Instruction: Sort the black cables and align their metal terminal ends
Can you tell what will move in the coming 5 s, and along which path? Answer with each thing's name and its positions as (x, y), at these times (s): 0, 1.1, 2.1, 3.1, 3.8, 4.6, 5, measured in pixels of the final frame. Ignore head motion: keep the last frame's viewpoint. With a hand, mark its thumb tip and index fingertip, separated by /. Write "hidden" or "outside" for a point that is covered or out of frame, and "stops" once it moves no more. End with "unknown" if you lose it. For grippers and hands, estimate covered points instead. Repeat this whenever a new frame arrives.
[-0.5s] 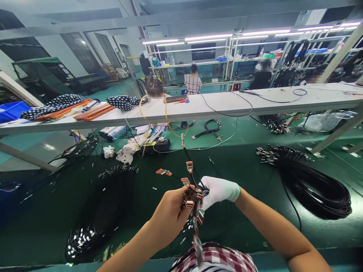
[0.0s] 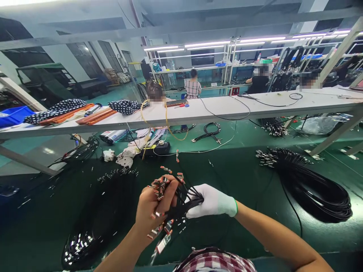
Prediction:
medium bundle of black cables: (183, 206) (182, 202) (191, 201) hidden (210, 210) (199, 209) (190, 203)
right hand: (188, 221)/(189, 212) (221, 166)/(217, 177) (190, 216)/(192, 218) unknown

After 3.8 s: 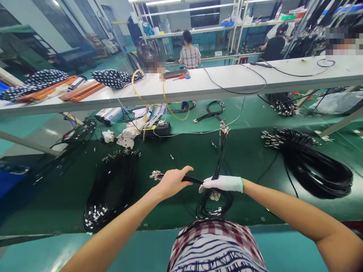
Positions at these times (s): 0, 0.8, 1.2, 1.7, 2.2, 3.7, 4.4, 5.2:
medium bundle of black cables: (214, 190) (203, 188) (193, 182) (199, 179) (199, 174) (227, 163) (207, 114) (210, 113)
left hand: (190, 183)/(192, 171) (192, 189)/(200, 178) (188, 185)/(189, 179) (191, 180)/(195, 181) (191, 188)/(195, 182) (193, 164)/(190, 162) (196, 166)/(189, 159) (195, 167)/(188, 158)
right hand: (203, 185)/(201, 194) (206, 198)/(205, 193) (198, 187)/(191, 176) (208, 187)/(208, 176) (192, 197)/(196, 178) (235, 168)/(233, 168) (213, 114)/(213, 113) unknown

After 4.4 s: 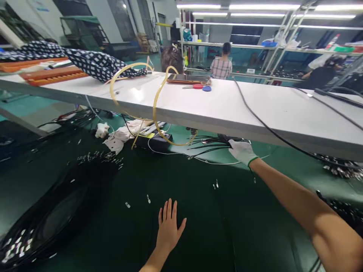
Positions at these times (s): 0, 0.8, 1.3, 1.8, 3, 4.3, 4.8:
thin bunch of a few black cables: (228, 230) (228, 230) (228, 230) (211, 229) (182, 220) (197, 246) (196, 246)
left hand: (183, 218)/(176, 201) (181, 217)/(175, 199) (168, 223)/(165, 211) (163, 258)/(161, 261) outside outside outside

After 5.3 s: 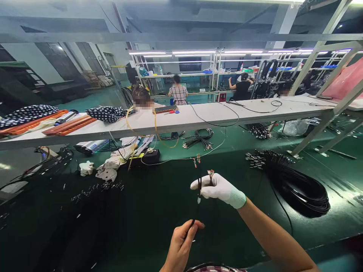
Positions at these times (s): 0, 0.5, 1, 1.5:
left hand: (197, 224)/(204, 229) (198, 230)/(206, 246) (196, 226)/(205, 242) (197, 220)/(198, 213)
right hand: (200, 192)/(192, 190) (202, 193)/(199, 192) (201, 202)/(198, 198) (189, 209)/(186, 210)

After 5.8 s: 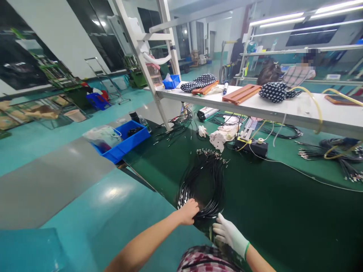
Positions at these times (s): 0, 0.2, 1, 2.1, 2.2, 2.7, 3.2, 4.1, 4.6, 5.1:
thick bundle of black cables with white labels: (202, 189) (207, 198) (209, 205) (218, 212) (219, 210) (215, 206) (214, 200) stops
left hand: (194, 223)/(197, 217) (204, 235)/(207, 228) (194, 182)/(203, 198) unknown
right hand: (221, 213)/(216, 220) (231, 200)/(217, 205) (231, 194)/(229, 191) (238, 210)/(240, 213) (243, 206)/(243, 207) (231, 214)/(234, 217) (239, 204)/(235, 206) (223, 217)/(221, 215) stops

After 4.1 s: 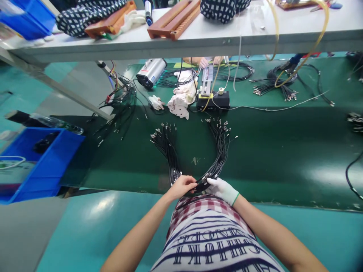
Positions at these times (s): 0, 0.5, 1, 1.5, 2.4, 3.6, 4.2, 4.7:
left hand: (199, 185)/(197, 188) (198, 179)/(198, 185) (200, 184)/(199, 182) (201, 183)/(200, 181) (202, 182)/(201, 182) (201, 177)/(198, 183) (199, 182)/(198, 182) (202, 182)/(201, 182)

